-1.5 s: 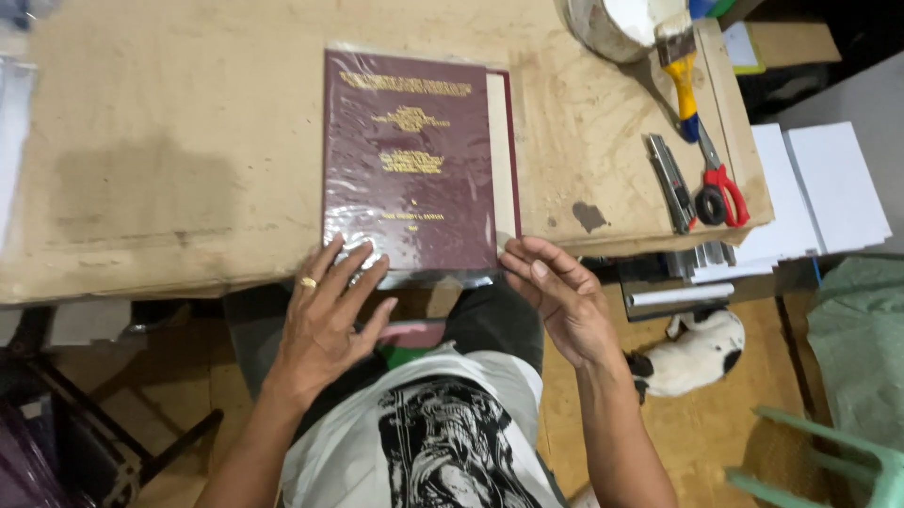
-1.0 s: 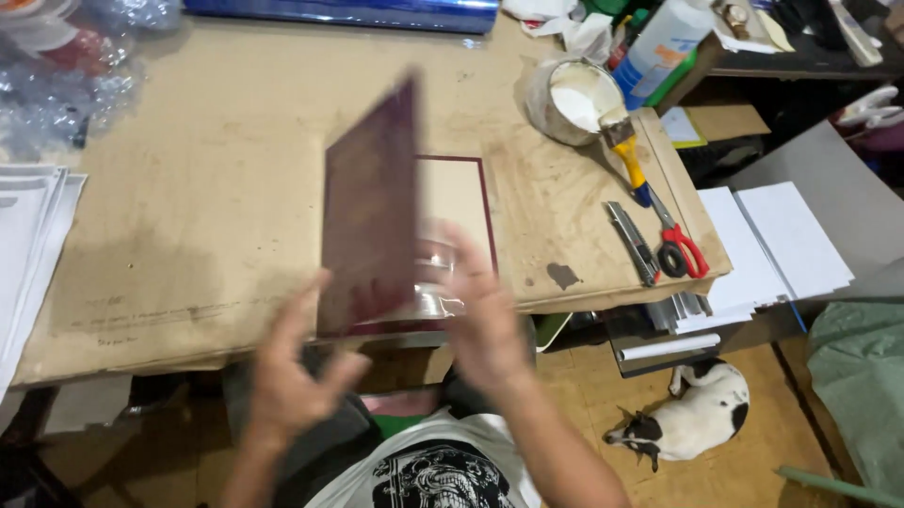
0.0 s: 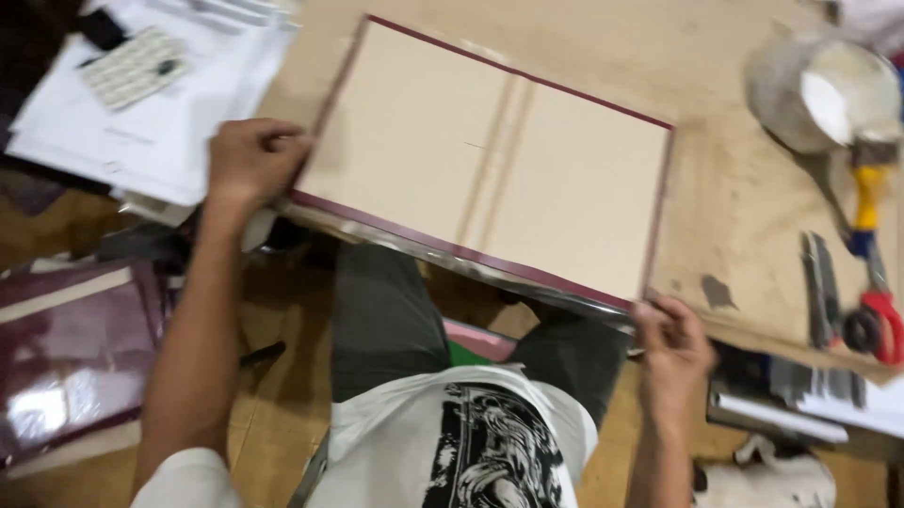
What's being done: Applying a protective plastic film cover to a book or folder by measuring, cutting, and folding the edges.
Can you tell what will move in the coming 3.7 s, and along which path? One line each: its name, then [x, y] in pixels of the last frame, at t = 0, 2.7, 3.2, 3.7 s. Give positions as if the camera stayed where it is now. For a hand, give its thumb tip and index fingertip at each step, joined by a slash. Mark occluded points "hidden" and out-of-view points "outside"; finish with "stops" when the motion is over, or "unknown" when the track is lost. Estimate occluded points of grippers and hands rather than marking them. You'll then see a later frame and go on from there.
maroon hardbound book cover: [492, 164] [512, 187] [498, 206] [511, 170]
clear plastic film sheet: [489, 169] [499, 195] [488, 212] [497, 179]
right hand: [644, 306]/[659, 298] [693, 313]/[689, 291] [696, 313]/[691, 295] [708, 317]/[696, 313]

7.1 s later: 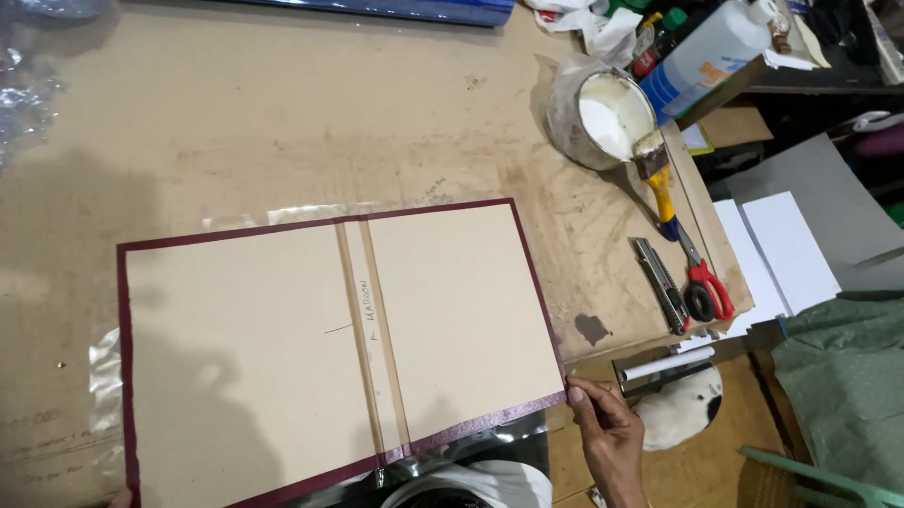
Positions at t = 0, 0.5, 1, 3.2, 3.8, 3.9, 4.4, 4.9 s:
maroon hardbound book cover: [364, 336] [359, 337] [362, 336] [383, 338] stops
clear plastic film sheet: [359, 339] [359, 339] [372, 326] [380, 338] stops
red and black scissors: [699, 271] [699, 271] [699, 271] [606, 428] outside outside outside outside
right hand: [574, 393]/[569, 378] [575, 385]/[571, 381] [576, 374]/[583, 364] [540, 434]/[558, 454] outside outside outside outside

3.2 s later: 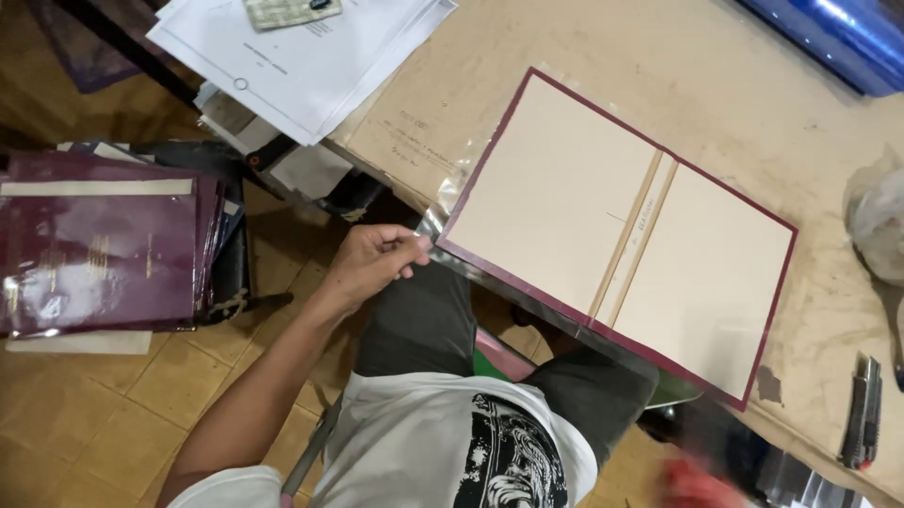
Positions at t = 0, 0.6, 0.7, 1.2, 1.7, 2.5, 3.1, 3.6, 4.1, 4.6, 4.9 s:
maroon hardbound book cover: [627, 237] [627, 237] [627, 237] [627, 237] [627, 237] [636, 245] [645, 248] [637, 244] stops
red and black scissors: [689, 477] [472, 358] [464, 351] [513, 403] outside outside outside [701, 491] [700, 488] [690, 485] [688, 488]
left hand: [429, 241]/[431, 249] [425, 249]/[430, 254] [424, 248]/[428, 254] [386, 247]/[389, 266] [541, 348]/[548, 361] [635, 358]/[618, 396] [720, 407]/[711, 422] [712, 408]/[705, 419] [714, 410]/[706, 419] [729, 440]/[700, 445] [733, 444]/[718, 454]
right hand: [628, 432]/[632, 458] [490, 393]/[476, 397] [480, 383]/[469, 390] [523, 447]/[516, 442] outside outside outside/[616, 506] outside/[611, 485] [639, 503]/[616, 488] [626, 493]/[607, 490] [619, 500]/[608, 499]

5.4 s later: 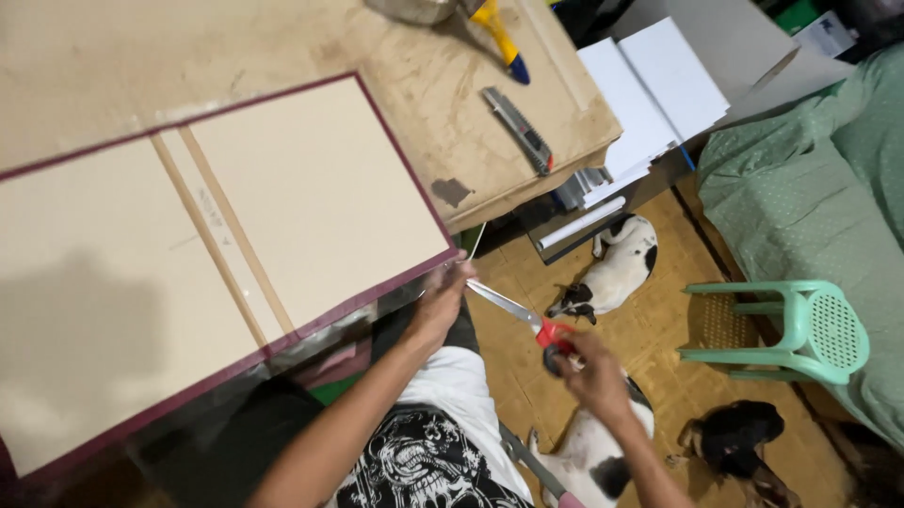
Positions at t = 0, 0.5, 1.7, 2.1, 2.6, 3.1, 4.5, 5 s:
maroon hardbound book cover: [216, 237] [216, 237] [216, 237] [216, 237] [216, 237] [216, 237] [321, 260] [298, 246]
clear plastic film sheet: [216, 243] [216, 243] [216, 243] [216, 243] [216, 243] [216, 243] [320, 265] [298, 252]
red and black scissors: [544, 329] [636, 204] [560, 98] stops
left hand: [469, 264]/[472, 260] [424, 300]/[433, 336] [300, 336]/[384, 312] [311, 348]/[345, 333] [354, 413]/[349, 414] [348, 422]/[353, 419] [81, 300]/[73, 283] outside
right hand: [556, 360]/[555, 336] [638, 245]/[646, 224] [344, 372]/[317, 353] [334, 345]/[302, 338] [337, 414]/[326, 407] [359, 417]/[335, 407] [472, 255]/[453, 242] unknown

